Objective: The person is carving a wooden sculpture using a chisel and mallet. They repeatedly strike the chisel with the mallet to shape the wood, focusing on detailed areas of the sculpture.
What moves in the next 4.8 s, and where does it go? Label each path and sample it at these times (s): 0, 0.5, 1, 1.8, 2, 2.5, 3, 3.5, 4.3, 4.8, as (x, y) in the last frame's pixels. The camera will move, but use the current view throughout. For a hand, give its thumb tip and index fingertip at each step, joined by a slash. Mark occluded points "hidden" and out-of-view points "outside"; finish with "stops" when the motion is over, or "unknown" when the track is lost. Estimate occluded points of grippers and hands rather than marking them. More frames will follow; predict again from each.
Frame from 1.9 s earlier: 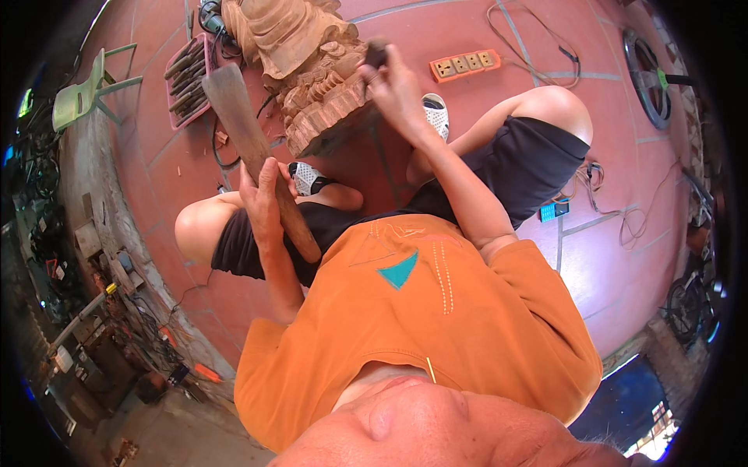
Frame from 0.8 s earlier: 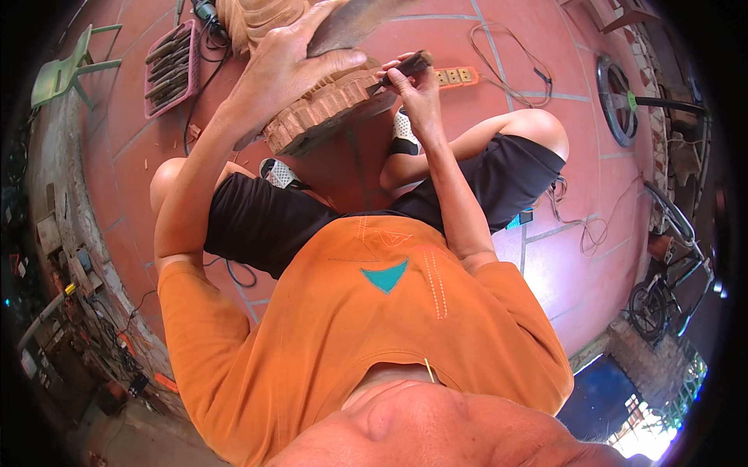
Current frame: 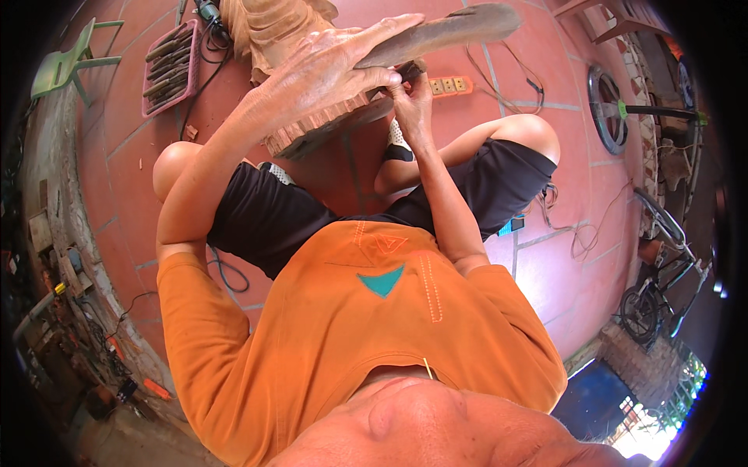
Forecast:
long wooden mallet: (374, 58) (363, 57) (360, 57) (354, 66) (347, 58) (332, 55) (333, 58) (351, 53) (329, 42) (343, 49)
left hand: (395, 78)/(414, 17) (387, 86)/(400, 24) (382, 72)/(400, 21) (375, 80)/(393, 33) (373, 74)/(388, 23) (363, 69)/(370, 14) (365, 69)/(374, 16) (384, 62)/(398, 12) (353, 54)/(359, 5) (372, 64)/(380, 11)
right hand: (384, 76)/(393, 64) (382, 73)/(392, 61) (379, 74)/(388, 62) (385, 69)/(393, 56) (394, 69)/(401, 61) (402, 64)/(413, 55) (390, 64)/(398, 56) (386, 65)/(394, 56) (397, 64)/(403, 58) (392, 67)/(400, 59)

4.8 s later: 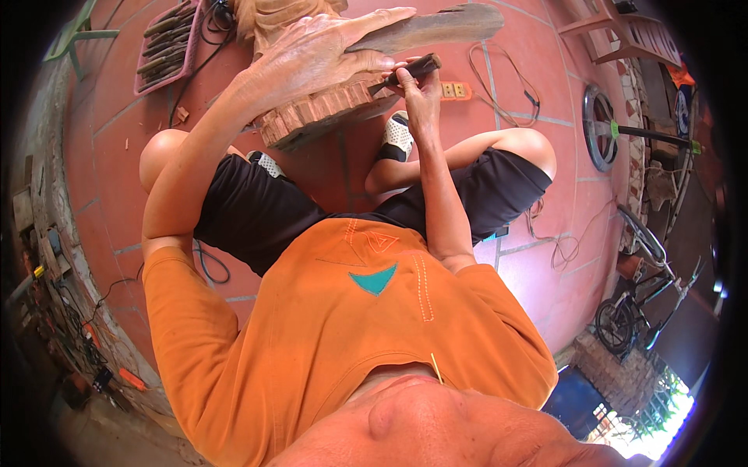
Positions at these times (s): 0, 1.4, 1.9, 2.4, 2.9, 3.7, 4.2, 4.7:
long wooden mallet: (360, 44) (357, 46) (363, 51) (353, 47) (360, 59) (348, 45) (329, 45) (312, 45)
left hand: (389, 63)/(404, 12) (382, 65)/(398, 17) (395, 64)/(414, 13) (377, 62)/(392, 19) (390, 78)/(406, 27) (372, 61)/(385, 16) (355, 55)/(367, 11) (333, 58)/(343, 8)
right hand: (400, 68)/(408, 60) (398, 74)/(405, 66) (393, 75)/(401, 65) (408, 72)/(411, 68) (398, 74)/(405, 66) (408, 73)/(412, 69) (385, 77)/(395, 65) (387, 74)/(398, 63)

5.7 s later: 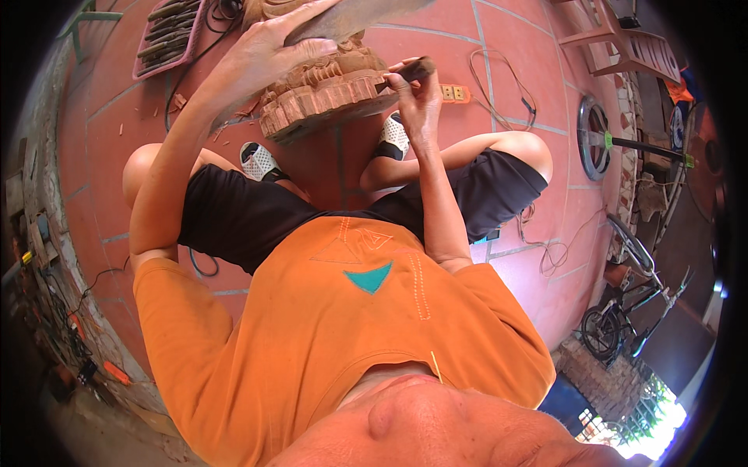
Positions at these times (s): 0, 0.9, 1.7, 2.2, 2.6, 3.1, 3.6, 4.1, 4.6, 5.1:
long wooden mallet: (298, 35) (294, 113) (298, 123) (273, 124) (277, 124) (293, 121) (303, 122) stops
dark-handled chisel: (406, 74) (346, 88) (334, 98) (312, 118) (316, 103) (339, 85) (346, 82) (368, 72) (372, 67) (376, 30)
left hand: (334, 43)/outside (314, 140)/(282, 94) (314, 139)/(293, 108) (288, 129)/(279, 116) (298, 128)/(283, 107) (312, 129)/(293, 100) (321, 131)/(300, 99) (318, 129)/(313, 124) stops
right hand: (389, 75)/(403, 65) (348, 100)/(353, 79) (341, 108)/(339, 87) (327, 118)/(318, 102) (328, 108)/(328, 87) (337, 96)/(343, 74) (342, 93)/(352, 70) (354, 80)/(368, 63) (356, 76)/(372, 60) (361, 29)/(376, 1)

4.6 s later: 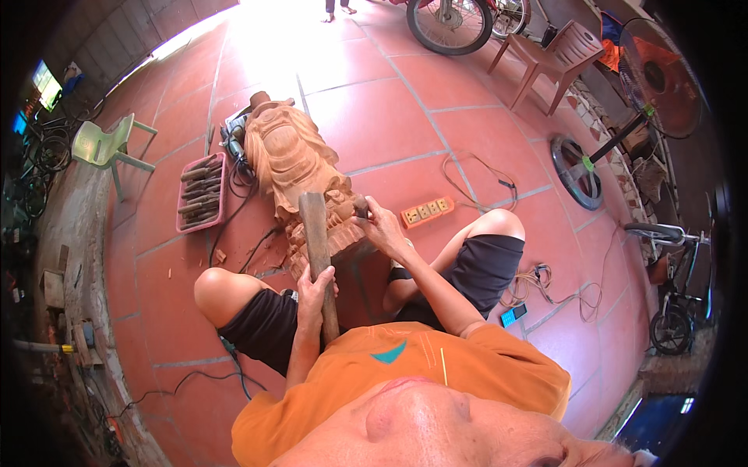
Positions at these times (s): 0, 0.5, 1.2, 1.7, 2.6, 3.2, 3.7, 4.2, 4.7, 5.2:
long wooden mallet: (319, 263) (319, 261) (318, 264) (318, 268) (326, 278) (321, 264) (296, 228) (297, 221) (297, 217) (307, 213)
dark-handled chisel: (361, 209) (351, 181) (411, 112) (418, 218) (425, 246) (463, 189) (493, 132) (403, 167) (377, 188) (378, 190)
left hand: (332, 266)/(328, 265) (333, 267)/(328, 265) (331, 269)/(327, 267) (331, 271)/(327, 269) (337, 277)/(334, 276) (331, 265)/(327, 265) (310, 230)/(308, 227) (310, 215)/(312, 208) (312, 211)/(314, 205) (324, 206)/(320, 206)
right hand: (352, 219)/(359, 203) (340, 184)/(344, 159) (404, 128)/(399, 111) (434, 228)/(423, 221) (452, 248)/(445, 242) (458, 202)/(455, 198) (497, 122)/(487, 114) (396, 162)/(397, 150) (371, 185)/(370, 175) (372, 187)/(371, 177)

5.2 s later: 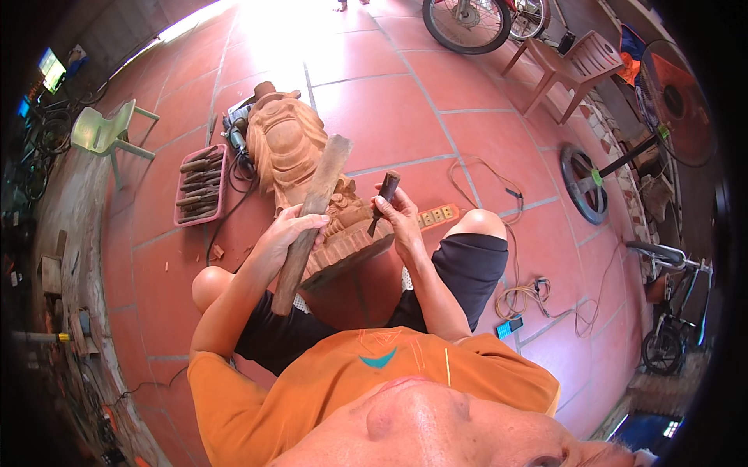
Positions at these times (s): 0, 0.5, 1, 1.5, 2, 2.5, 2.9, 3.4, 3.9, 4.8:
right hand: (377, 197)/(377, 185) (377, 200)/(378, 188) (376, 202)/(377, 191) (374, 204)/(375, 192) (372, 206)/(372, 195) stops

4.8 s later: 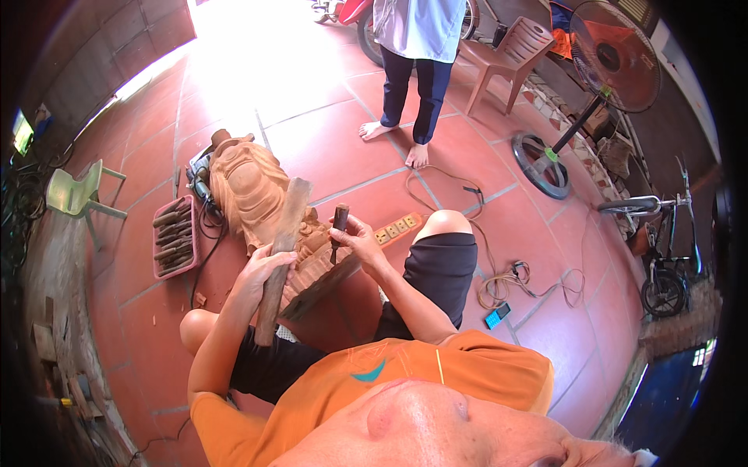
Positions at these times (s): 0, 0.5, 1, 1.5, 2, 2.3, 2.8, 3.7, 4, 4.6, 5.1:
long wooden mallet: (279, 259) (280, 259) (281, 259) (282, 259) (270, 258) (268, 257) (273, 250) (310, 221) (310, 233) (307, 222) (301, 226)
dark-handled chisel: (338, 230) (335, 233) (335, 232) (335, 233) (348, 226) (355, 222) (345, 228) (344, 231) (344, 234) (350, 230) (343, 234)
left hand: (293, 254)/(291, 255) (293, 253)/(291, 253) (293, 255)/(291, 255) (294, 255)/(292, 255) (283, 250)/(284, 245) (280, 249)/(284, 239) (290, 251)/(284, 234) (325, 235)/(325, 189) (322, 243)/(333, 199) (322, 232)/(327, 191) (315, 237)/(322, 192)
right hand: (331, 231)/(329, 221) (328, 233)/(327, 223) (327, 234)/(327, 224) (327, 235)/(327, 224) (341, 225)/(342, 215) (349, 220)/(349, 210) (338, 228)/(338, 217) (335, 234)/(337, 223) (336, 235)/(338, 226) (346, 227)/(345, 223) (333, 237)/(339, 224)

